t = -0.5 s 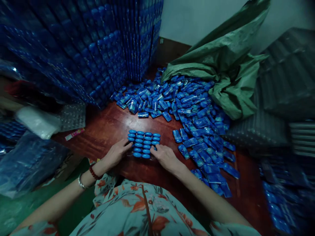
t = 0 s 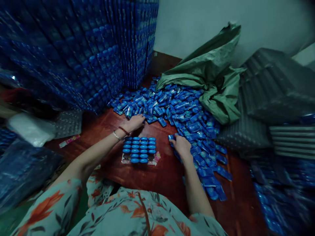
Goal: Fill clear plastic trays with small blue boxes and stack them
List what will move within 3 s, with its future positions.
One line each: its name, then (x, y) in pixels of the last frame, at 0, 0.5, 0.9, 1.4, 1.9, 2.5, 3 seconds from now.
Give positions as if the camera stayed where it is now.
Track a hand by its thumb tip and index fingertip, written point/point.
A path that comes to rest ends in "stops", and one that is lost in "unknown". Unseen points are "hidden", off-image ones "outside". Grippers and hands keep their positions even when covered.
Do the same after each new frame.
small blue box: (143, 122) (108, 140) (125, 156) stops
small blue box: (172, 139) (165, 159) (153, 157) (149, 157) stops
small blue box: hidden hidden hidden hidden (126, 106) (113, 134) (118, 161)
small blue box: hidden hidden hidden hidden (152, 119) (148, 123) (167, 156)
left hand: (143, 121)/(143, 120) (109, 142)/(112, 136) (117, 161)/(125, 153) (122, 158)/(131, 154) (132, 111)/(131, 105) (118, 134)/(115, 132) (114, 163)/(117, 158)
right hand: (172, 139)/(174, 138) (167, 161)/(164, 155) (159, 159)/(152, 155) (152, 159)/(147, 159) (172, 136)/(169, 135) (151, 121)/(150, 122) (166, 157)/(170, 148)

